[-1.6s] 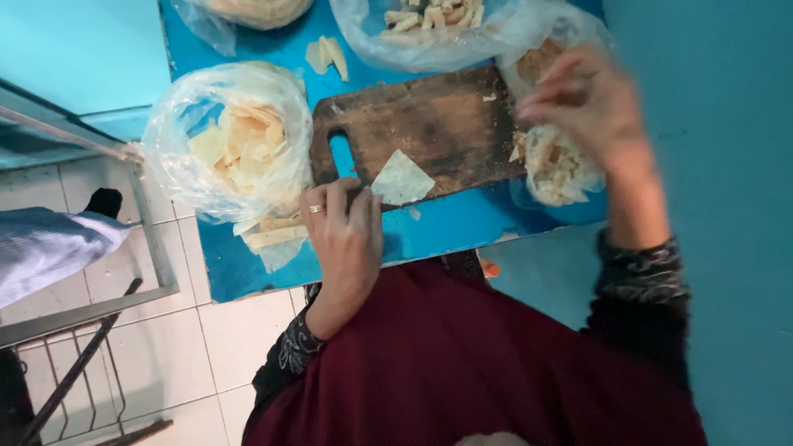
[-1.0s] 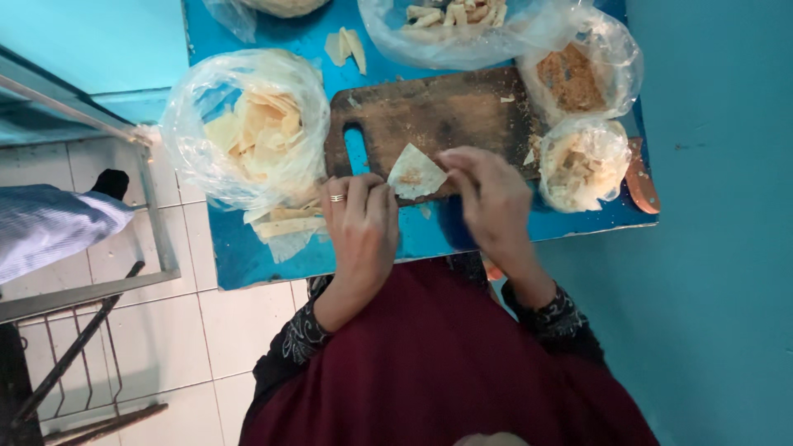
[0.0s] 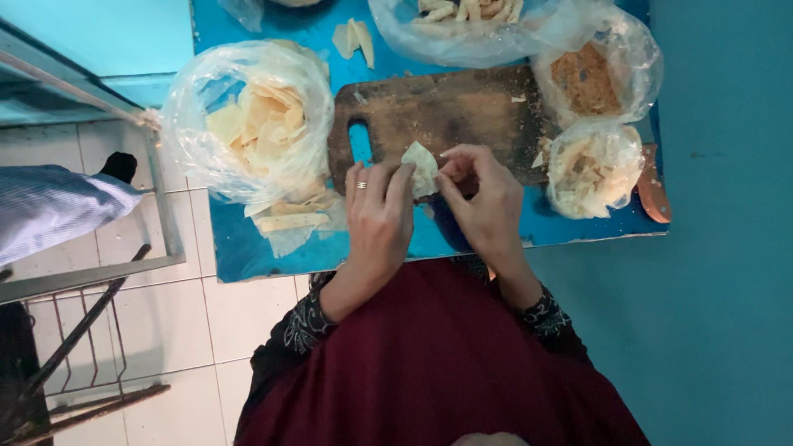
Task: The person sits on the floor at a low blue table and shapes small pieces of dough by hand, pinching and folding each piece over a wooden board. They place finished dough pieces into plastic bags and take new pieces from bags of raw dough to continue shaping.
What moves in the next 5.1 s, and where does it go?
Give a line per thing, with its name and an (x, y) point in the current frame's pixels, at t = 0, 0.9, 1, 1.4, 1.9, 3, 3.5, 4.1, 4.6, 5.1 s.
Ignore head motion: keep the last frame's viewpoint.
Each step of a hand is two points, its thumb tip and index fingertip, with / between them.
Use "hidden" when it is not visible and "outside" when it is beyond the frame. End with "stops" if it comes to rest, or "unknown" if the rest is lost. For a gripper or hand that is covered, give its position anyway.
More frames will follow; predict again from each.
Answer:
left hand: (406, 185)/(408, 164) (408, 193)/(404, 182) (409, 192)/(406, 181) (406, 194)/(404, 179) (414, 179)/(407, 166) (422, 182)/(413, 172) (417, 191)/(416, 180) (416, 186)/(414, 177) (416, 194)/(414, 183) (410, 185)/(405, 171)
right hand: (438, 175)/(452, 153) (445, 182)/(453, 164) (444, 181)/(451, 165) (435, 188)/(435, 166) (430, 173)/(432, 162) (433, 190)/(436, 178) (432, 188)/(435, 174) (430, 180)/(435, 172) (434, 188)/(437, 178) (430, 177)/(438, 170)

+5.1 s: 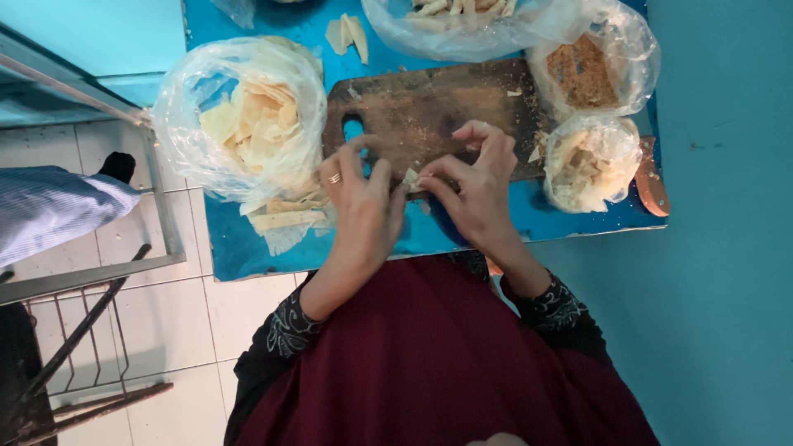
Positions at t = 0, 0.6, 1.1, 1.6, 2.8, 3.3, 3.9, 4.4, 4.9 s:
small triangular pastry wrapper: hidden hidden hidden hidden (274, 208) (288, 208) (397, 201) (426, 179) (420, 154)
left hand: (400, 188)/(395, 175) (395, 195)/(398, 181) (407, 171)/(395, 158) (395, 182)/(397, 166) (257, 216)/(241, 209) (268, 218)/(259, 206) (382, 208)/(389, 169) (409, 185)/(419, 139) (416, 179)/(416, 137)
right hand: (419, 180)/(427, 174) (424, 187)/(430, 178) (427, 168)/(432, 157) (423, 184)/(419, 163) (516, 163)/(519, 128) (454, 184)/(455, 160) (413, 208)/(409, 134) (450, 178)/(453, 118) (446, 164)/(459, 107)

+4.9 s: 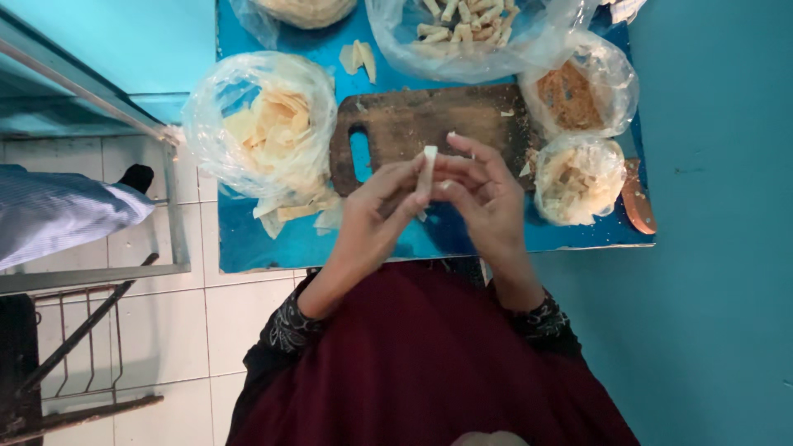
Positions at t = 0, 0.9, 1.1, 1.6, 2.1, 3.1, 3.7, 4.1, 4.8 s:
small triangular pastry wrapper: (426, 177) (419, 170) (417, 165) (405, 165) (398, 161) stops
left hand: (422, 195)/(423, 160) (401, 179)/(399, 141) (398, 174)/(403, 134) (387, 172)/(389, 149) (369, 183)/(368, 162) (363, 182)/(361, 163) (363, 185)/(361, 167) (363, 184)/(360, 167) (375, 189)/(365, 166)
right hand: (448, 184)/(460, 136) (432, 169)/(450, 121) (425, 162)/(433, 118) (583, 193)/(560, 168) (554, 191)/(539, 185) (552, 192)/(521, 182) (536, 191)/(514, 188) (527, 201)/(512, 192) (422, 152)/(384, 113)

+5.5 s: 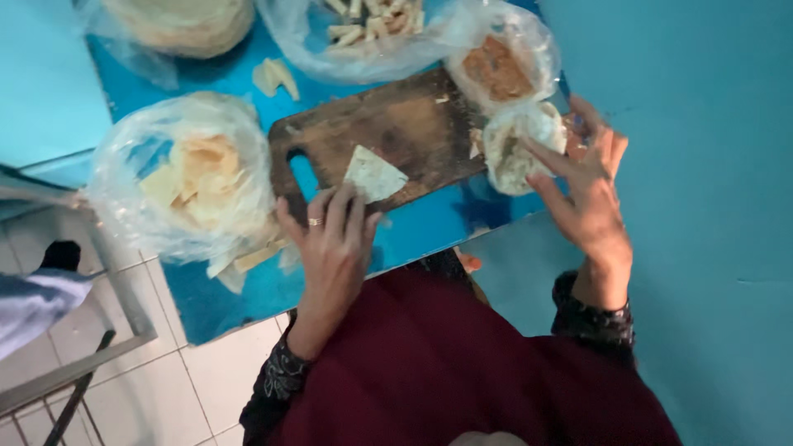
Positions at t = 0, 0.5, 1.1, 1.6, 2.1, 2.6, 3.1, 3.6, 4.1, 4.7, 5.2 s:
small triangular pastry wrapper: (373, 176) (373, 176) (373, 176) (373, 176) (364, 171) (381, 169) (378, 165) (375, 163) (376, 161) (376, 154) (370, 150)
left hand: (377, 215)/(359, 195) (383, 210)/(370, 199) (382, 191)/(370, 186) (366, 192)/(355, 185) (349, 207)/(341, 205) (373, 198)/(373, 183) (377, 192)/(375, 166) (376, 187)/(369, 181) (371, 199)/(363, 185) (375, 186)/(366, 182) (373, 183)/(365, 168)
right hand: (531, 179)/(525, 142) (587, 199)/(589, 178) (533, 85)/(517, 53) (530, 88)/(537, 48) (376, 205)/(358, 181) (408, 183)/(411, 149) (408, 178)/(416, 134) (390, 182)/(396, 140) (399, 210)/(392, 177) (388, 179)/(389, 148) (392, 184)/(389, 160)

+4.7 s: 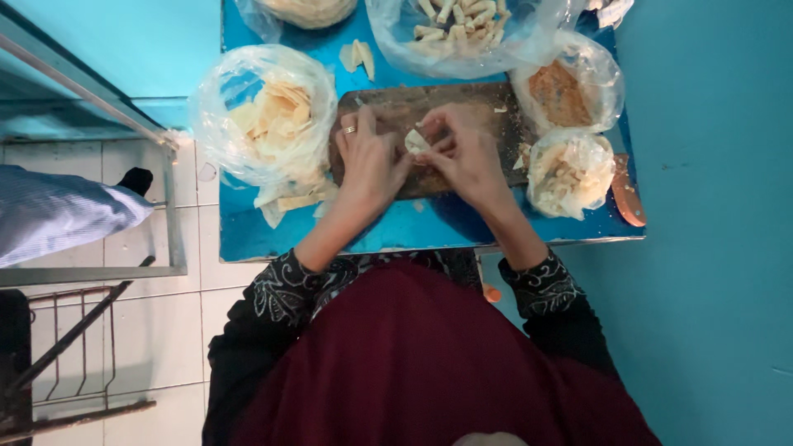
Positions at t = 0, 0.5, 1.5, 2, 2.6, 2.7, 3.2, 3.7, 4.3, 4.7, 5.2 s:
small triangular pastry wrapper: (418, 144) (412, 137) (396, 162) (397, 159) (387, 155) (386, 153) (388, 152) (406, 174) (424, 140) hidden hidden
knife with brown wooden handle: (626, 187) (626, 187) (626, 187) (626, 187) (626, 187) (626, 187) (626, 187) (626, 187) (626, 187) (635, 157) (475, 158)
left hand: (407, 161)/(400, 155) (405, 155)/(401, 141) (383, 162)/(380, 153) (378, 153)/(377, 139) (359, 156)/(360, 122) (347, 157)/(350, 126) (348, 161)/(347, 141) (382, 166)/(381, 152) (430, 128)/(421, 125) outside (360, 91)/(345, 57)
right hand: (418, 153)/(426, 125) (420, 158)/(422, 134) (396, 162)/(401, 154) (397, 155)/(399, 145) (385, 139)/(393, 130) (380, 134)/(387, 124) (379, 155)/(381, 139) (402, 166)/(401, 163) (645, 157)/(674, 128) (646, 193)/(668, 150) (521, 229)/(520, 199)

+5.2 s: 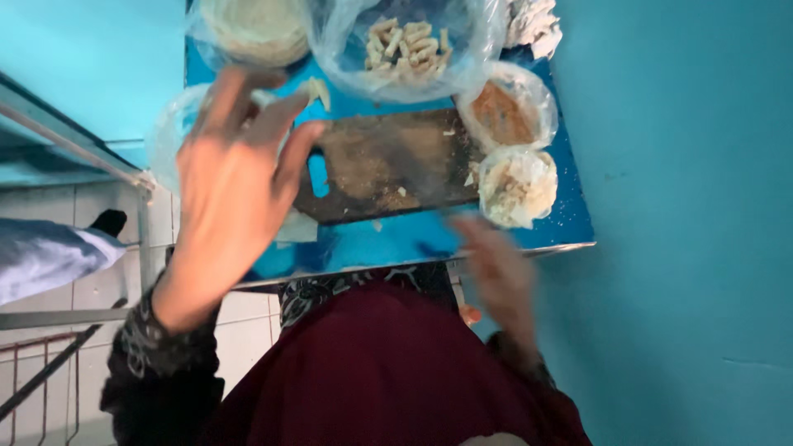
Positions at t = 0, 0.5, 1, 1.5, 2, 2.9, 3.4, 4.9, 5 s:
knife with brown wooden handle: (428, 188) (462, 177) (410, 187) (402, 191) (558, 162) (533, 150) hidden hidden hidden
stack of cut pastry wrappers: (240, 140) (240, 140) (240, 140) (240, 140) (240, 140) (240, 140) (187, 88) (212, 66) (217, 86)
left hand: (307, 139)/(292, 113) (320, 249)/(312, 228) (286, 233)/(281, 221) (270, 241)/(234, 226) (226, 211)/(216, 208) (216, 160)/(194, 138) (101, 138)/(64, 123) (138, 132)/(87, 104) (130, 134)/(86, 113)
right hand: (468, 248)/(462, 222) (470, 229)/(478, 198) (430, 247)/(426, 217) (435, 237)/(434, 207) (563, 201)/(568, 166) (558, 104)/(581, 72) (142, 77)/(109, 77) (154, 38)/(139, 14) (149, 56)/(149, 49)

